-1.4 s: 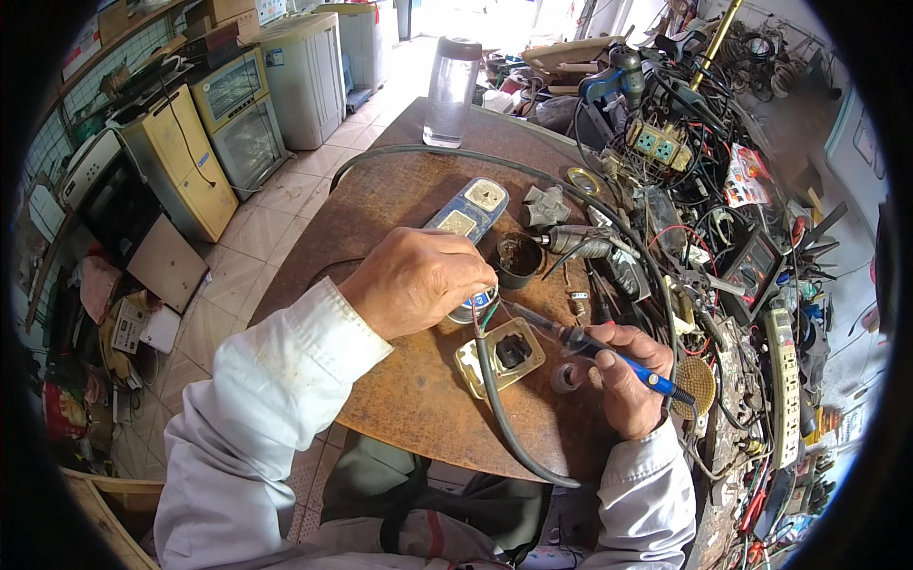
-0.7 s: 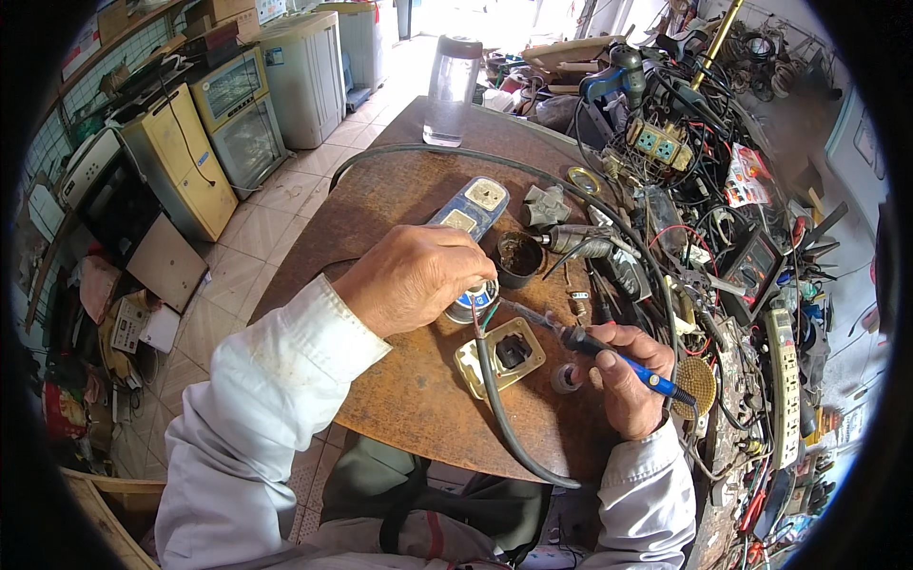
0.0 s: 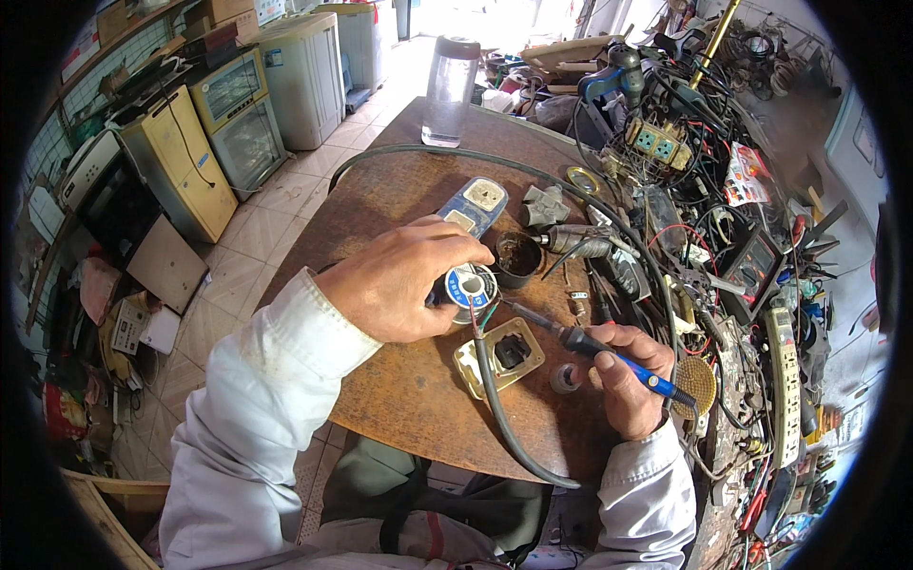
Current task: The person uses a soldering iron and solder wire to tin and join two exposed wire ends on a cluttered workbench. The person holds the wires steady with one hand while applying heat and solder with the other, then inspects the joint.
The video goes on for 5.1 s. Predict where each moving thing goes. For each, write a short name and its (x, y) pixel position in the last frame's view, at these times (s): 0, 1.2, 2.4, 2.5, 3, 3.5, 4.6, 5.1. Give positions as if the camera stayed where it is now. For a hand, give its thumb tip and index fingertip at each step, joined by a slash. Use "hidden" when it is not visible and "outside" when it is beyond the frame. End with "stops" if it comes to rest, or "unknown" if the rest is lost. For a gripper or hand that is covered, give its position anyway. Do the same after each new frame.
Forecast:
spool of solder wire: (469, 291) (463, 272) (465, 271) (466, 272) (463, 275) (461, 275) (470, 258) (469, 258)
blue power strip: (462, 218) (455, 217) (456, 208) (442, 217) stops
left hand: (459, 302)/(485, 258) (451, 286)/(475, 233) (467, 258)/(484, 232) (468, 260)/(485, 236) (469, 259)/(481, 247) (469, 265)/(467, 255) (471, 290)/(474, 282) (471, 289)/(474, 282)

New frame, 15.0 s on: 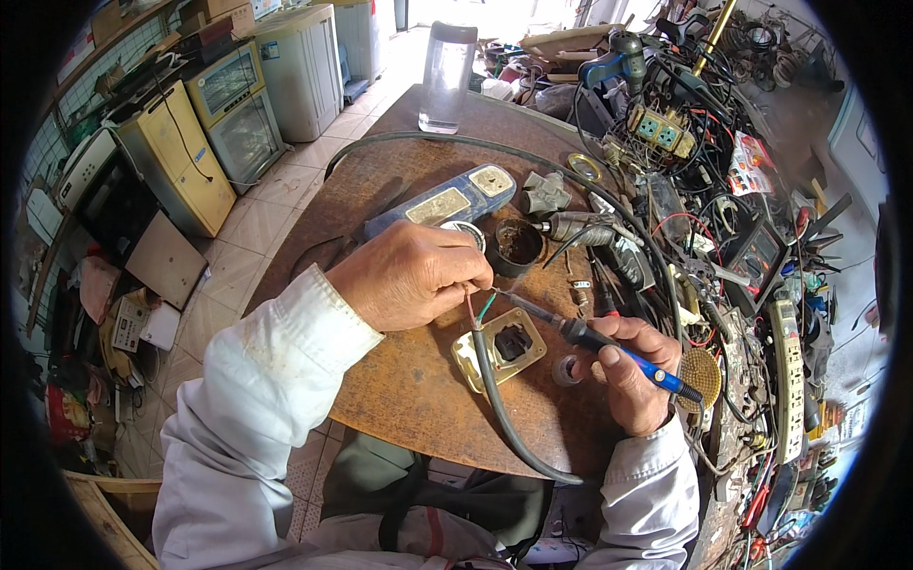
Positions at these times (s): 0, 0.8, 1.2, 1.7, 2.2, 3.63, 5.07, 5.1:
left hand: (470, 287)/(478, 280) (450, 283)/(474, 273) (465, 320)/(467, 296) (472, 325)/(461, 308) (472, 324)/(461, 307) unknown

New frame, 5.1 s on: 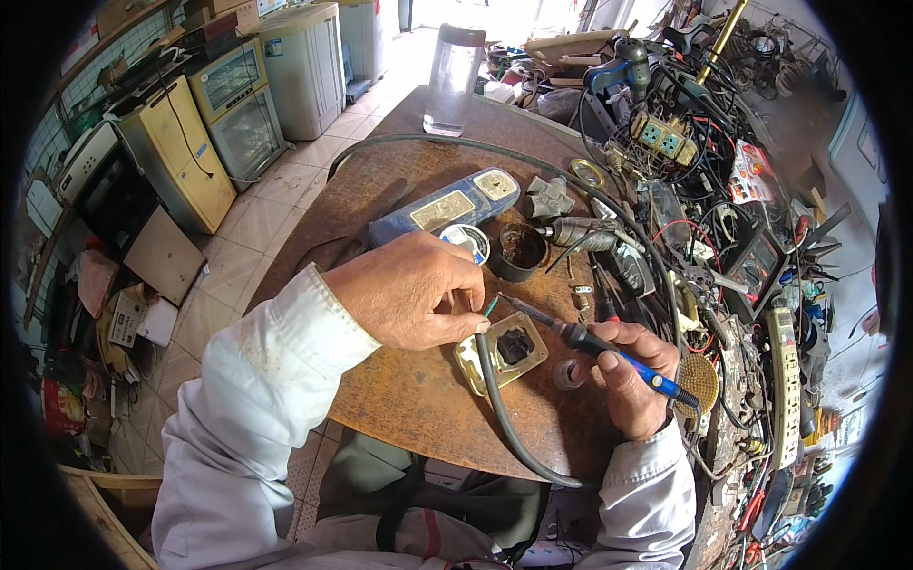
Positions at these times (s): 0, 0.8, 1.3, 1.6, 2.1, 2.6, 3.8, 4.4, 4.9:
blue soldering iron: hidden (601, 348) (601, 348) (604, 346) (601, 349) (607, 348) (611, 340) (641, 313) (622, 367)
thick black cable with exposed wire ends: (495, 396) (495, 396) (495, 396) (496, 396) (494, 397) (495, 398) (498, 401) (528, 401) (526, 383)
left hand: (473, 326)/(462, 310) (474, 326)/(464, 310) (476, 326)/(463, 309) (474, 326)/(461, 310) (473, 327)/(463, 310) (476, 326)/(462, 310) (462, 276)/(462, 255) (517, 313)/(505, 317) (525, 298)/(522, 309)

